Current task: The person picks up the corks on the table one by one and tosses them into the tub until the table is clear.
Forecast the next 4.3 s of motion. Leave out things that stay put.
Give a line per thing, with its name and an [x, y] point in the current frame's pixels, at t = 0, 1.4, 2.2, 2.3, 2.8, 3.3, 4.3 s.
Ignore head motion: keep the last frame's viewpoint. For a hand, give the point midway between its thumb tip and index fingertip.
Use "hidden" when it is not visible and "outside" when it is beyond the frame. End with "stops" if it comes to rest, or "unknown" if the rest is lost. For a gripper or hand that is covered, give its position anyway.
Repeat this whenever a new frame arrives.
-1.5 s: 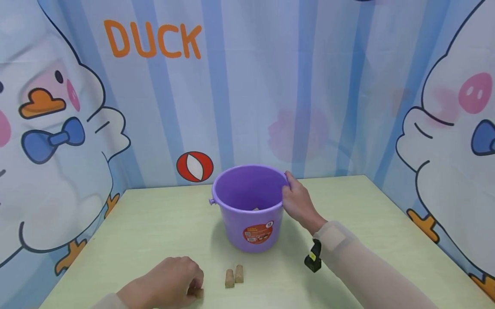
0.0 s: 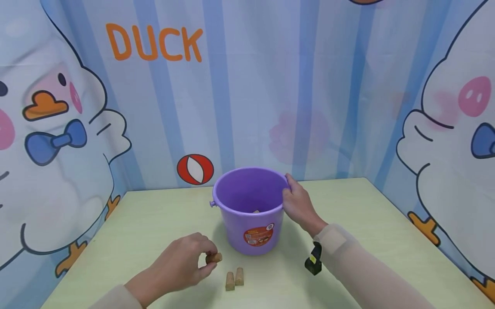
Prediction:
tan cork: [214, 258] [224, 226] [235, 209] [237, 207] [241, 200] [246, 198] hidden
left hand: [218, 255] [228, 225] [237, 209] [239, 207] [244, 200] [248, 198] [246, 196]

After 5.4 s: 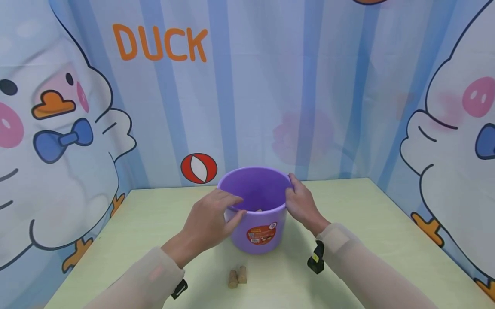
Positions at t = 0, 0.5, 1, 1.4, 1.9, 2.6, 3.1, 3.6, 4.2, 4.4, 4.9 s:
left hand: [244, 203] [241, 211] [237, 224] [235, 236] [236, 246] [235, 253] [234, 256] [235, 260] [235, 270] stops

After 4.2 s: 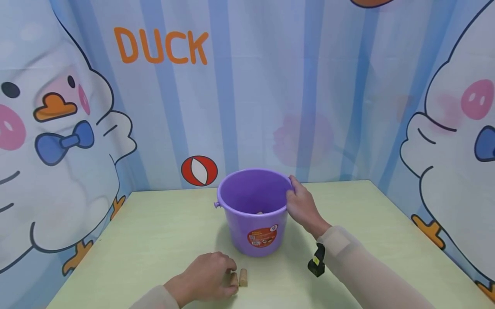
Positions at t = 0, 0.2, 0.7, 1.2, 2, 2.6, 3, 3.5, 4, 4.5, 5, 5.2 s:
tan cork: [234, 281] [234, 280] [232, 278] [231, 271] [237, 251] [241, 239] [241, 231] [243, 220] [244, 211] [249, 205] [247, 199] [247, 199]
left hand: [235, 272] [235, 274] [233, 273] [231, 266] [239, 248] [242, 235] [242, 228] [243, 216] [244, 210] [247, 206] [247, 201] [246, 201]

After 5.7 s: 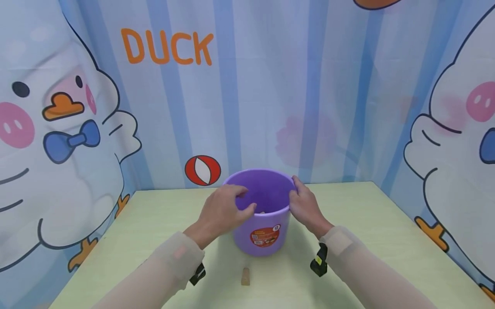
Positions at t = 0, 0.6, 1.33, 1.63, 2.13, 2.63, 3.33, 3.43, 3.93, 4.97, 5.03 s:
left hand: [250, 196] [250, 200] [248, 214] [249, 218] [248, 232] [250, 244] [246, 255] [246, 255] [247, 259] [245, 272] [245, 272]

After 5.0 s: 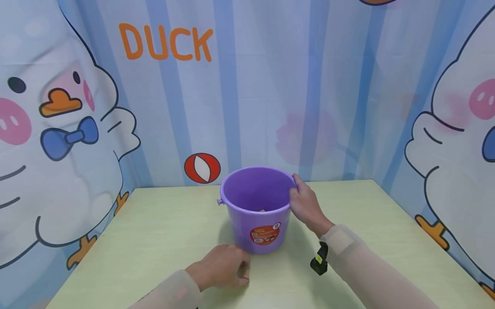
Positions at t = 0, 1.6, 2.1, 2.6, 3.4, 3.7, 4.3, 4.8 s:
tan cork: [244, 271] [246, 259] [247, 251] [249, 247] [248, 232] [249, 227] [251, 219] [250, 205]
left hand: [244, 270] [246, 258] [247, 250] [249, 244] [247, 230] [250, 224] [251, 215] [250, 205]

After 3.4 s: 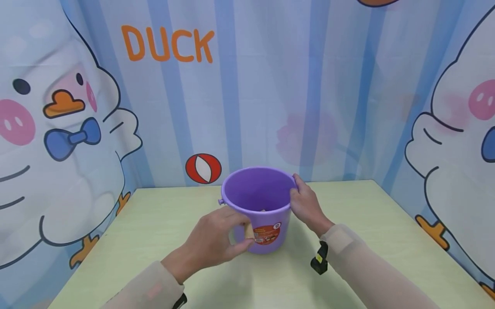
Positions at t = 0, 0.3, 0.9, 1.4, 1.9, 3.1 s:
tan cork: [249, 232] [250, 226] [252, 218] [251, 205] [254, 197] hidden
left hand: [248, 230] [251, 224] [252, 215] [251, 205] [252, 197] [256, 197]

